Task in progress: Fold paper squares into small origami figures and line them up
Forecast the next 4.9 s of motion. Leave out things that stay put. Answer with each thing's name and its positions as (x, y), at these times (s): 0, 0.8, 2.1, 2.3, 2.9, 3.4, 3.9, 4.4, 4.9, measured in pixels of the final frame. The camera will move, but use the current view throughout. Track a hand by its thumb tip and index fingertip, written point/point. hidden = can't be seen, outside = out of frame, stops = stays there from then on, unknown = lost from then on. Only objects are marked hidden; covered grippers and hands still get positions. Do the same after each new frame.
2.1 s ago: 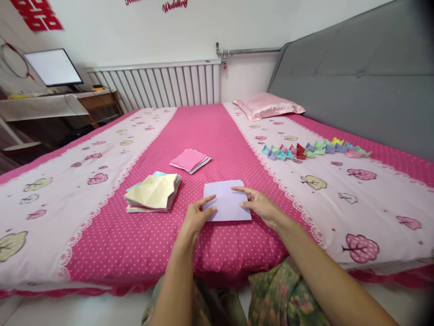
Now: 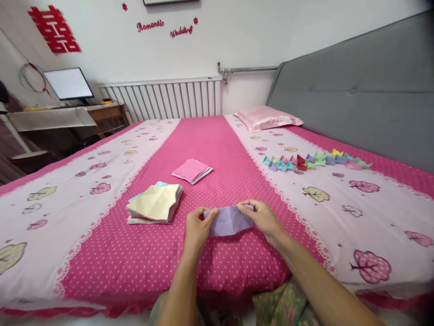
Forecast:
lavender paper square: (229, 220) (234, 186) (228, 206) (228, 208) (240, 222) (246, 230) (237, 214) (236, 211) (234, 210)
left hand: (217, 208)/(215, 214) (210, 201)/(217, 206) (224, 213)/(232, 207) (233, 216)/(238, 213) (246, 233)/(249, 232) (244, 231)/(244, 242) (236, 220)/(239, 227) (235, 220)/(237, 226) (231, 219)/(229, 207)
right hand: (238, 204)/(237, 206) (246, 199)/(239, 190) (233, 214)/(231, 217) (233, 216)/(236, 216) (238, 211)/(239, 207) (240, 211)/(239, 212) (238, 212)/(235, 195) (239, 212)/(234, 199) (235, 216)/(232, 216)

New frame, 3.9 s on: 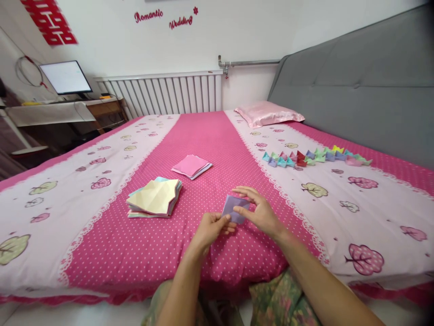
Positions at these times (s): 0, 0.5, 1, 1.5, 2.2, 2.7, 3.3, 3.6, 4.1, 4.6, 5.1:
lavender paper square: (235, 209) (234, 206) (232, 205) (217, 202) (217, 198) (223, 195) (223, 195) (228, 197) (228, 200) (224, 194) (223, 193)
left hand: (234, 214)/(236, 222) (233, 215)/(234, 220) (228, 214)/(227, 202) (210, 201)/(215, 198) (218, 203)/(225, 202) (228, 206)/(232, 206) (226, 205)/(231, 208) (228, 207)/(231, 210) (221, 203)/(222, 208) (217, 201)/(217, 204) (207, 198)/(222, 205)
right hand: (236, 207)/(233, 190) (237, 207)/(232, 194) (232, 211)/(230, 211) (234, 212)/(225, 209) (232, 208)/(229, 205) (234, 205)/(231, 205) (235, 203)/(233, 202) (234, 204)/(234, 206) (237, 201)/(232, 204) (228, 216)/(225, 206) (229, 214)/(227, 212)

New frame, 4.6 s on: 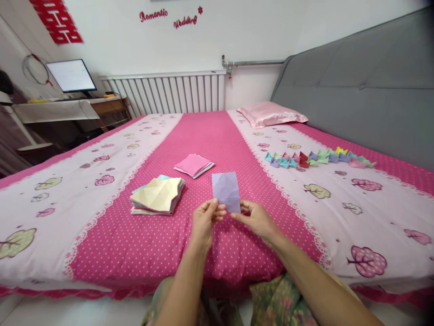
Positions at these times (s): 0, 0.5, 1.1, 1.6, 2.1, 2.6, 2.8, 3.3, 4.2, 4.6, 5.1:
lavender paper square: (227, 193) (226, 192) (224, 201) (227, 201) (228, 202) (230, 199) (229, 197) (230, 198) (228, 195) (227, 196) (237, 213)
left hand: (219, 200)/(219, 203) (209, 197)/(225, 203) (215, 199)/(215, 192) (220, 202)/(222, 193) (221, 202)/(222, 192) (223, 202)/(230, 198) (225, 204)/(230, 199) (231, 209)/(230, 199) (232, 207)/(229, 210) (226, 203)/(226, 205) (234, 210)/(235, 214)
right hand: (231, 214)/(227, 205) (231, 213)/(229, 210) (239, 206)/(233, 190) (236, 211)/(230, 207) (235, 211)/(231, 204) (232, 212)/(228, 210) (233, 210)/(231, 206) (238, 204)/(242, 209) (248, 193)/(250, 189) (250, 193)/(246, 191) (243, 202)/(240, 194)

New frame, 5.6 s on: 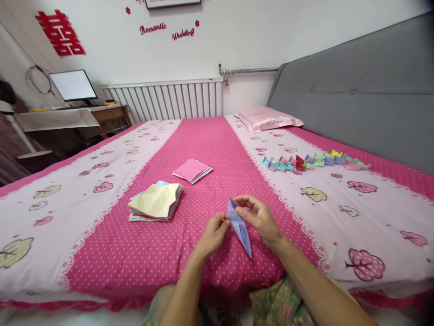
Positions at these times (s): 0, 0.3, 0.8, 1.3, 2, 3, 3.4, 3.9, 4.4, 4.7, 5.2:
lavender paper square: (238, 225) (238, 223) (238, 217) (241, 220) (234, 217) (240, 227) (242, 228) (231, 216) (230, 214) (227, 211) (227, 212)
left hand: (232, 219)/(234, 225) (232, 218)/(232, 224) (233, 216)/(231, 221) (233, 211)/(232, 213) (231, 213)/(230, 202) (238, 217)/(245, 220) (238, 216)/(243, 225) (228, 209)/(233, 210) (223, 208)/(230, 210) (220, 208)/(225, 205) (220, 209)/(224, 204)
right hand: (237, 208)/(236, 201) (237, 208)/(234, 200) (231, 218)/(226, 203) (235, 214)/(231, 206) (241, 213)/(229, 207) (236, 209)/(234, 212) (237, 207)/(237, 212) (238, 208)/(233, 204) (239, 205)/(239, 202) (238, 216)/(231, 204) (237, 223)/(230, 206)

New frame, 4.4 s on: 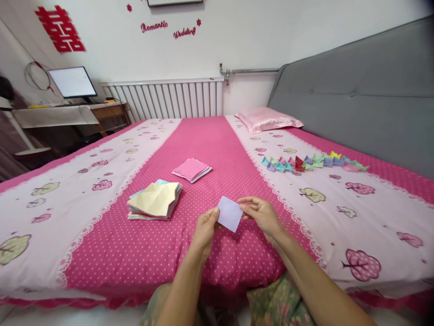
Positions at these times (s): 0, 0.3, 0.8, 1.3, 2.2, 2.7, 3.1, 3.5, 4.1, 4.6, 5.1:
lavender paper square: (229, 214) (227, 211) (227, 211) (231, 214) (233, 215) (231, 213) (230, 218) (232, 225) (230, 209) (232, 209) (232, 212)
left hand: (223, 208)/(229, 210) (220, 207)/(224, 205) (219, 208)/(223, 203) (224, 210)/(229, 205) (230, 212)/(237, 214) (224, 207)/(231, 212) (226, 210)/(233, 216) (232, 217)/(228, 215) (232, 216)/(230, 213) (229, 214)/(228, 216) (225, 213)/(228, 205)
right hand: (239, 205)/(238, 202) (237, 215)/(230, 204) (236, 223)/(229, 206) (236, 217)/(230, 212) (233, 212)/(242, 200) (240, 202)/(240, 197) (236, 211)/(236, 197) (234, 220)/(232, 212) (234, 211)/(234, 207) (236, 210)/(238, 208) (244, 210)/(236, 204)

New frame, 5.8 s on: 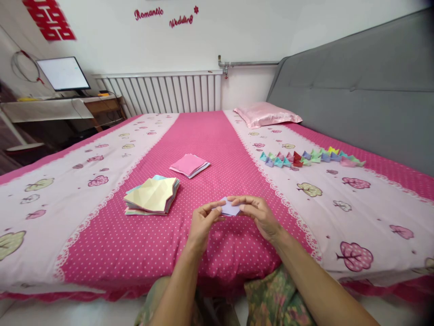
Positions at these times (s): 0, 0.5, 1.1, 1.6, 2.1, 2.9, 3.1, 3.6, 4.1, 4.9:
left hand: (223, 208)/(225, 203) (222, 210)/(225, 201) (222, 210)/(225, 202) (221, 210)/(224, 202) (221, 209)/(223, 202) (229, 214)/(229, 204) (231, 215)/(229, 204) (223, 207)/(224, 204) stops
right hand: (239, 206)/(233, 205) (238, 206)/(232, 203) (238, 203)/(232, 203) (238, 205)/(232, 203) (234, 213)/(230, 204) (233, 206)/(231, 205) (234, 202)/(232, 203) (231, 208)/(232, 195) (234, 204)/(234, 202) (236, 202)/(239, 189)

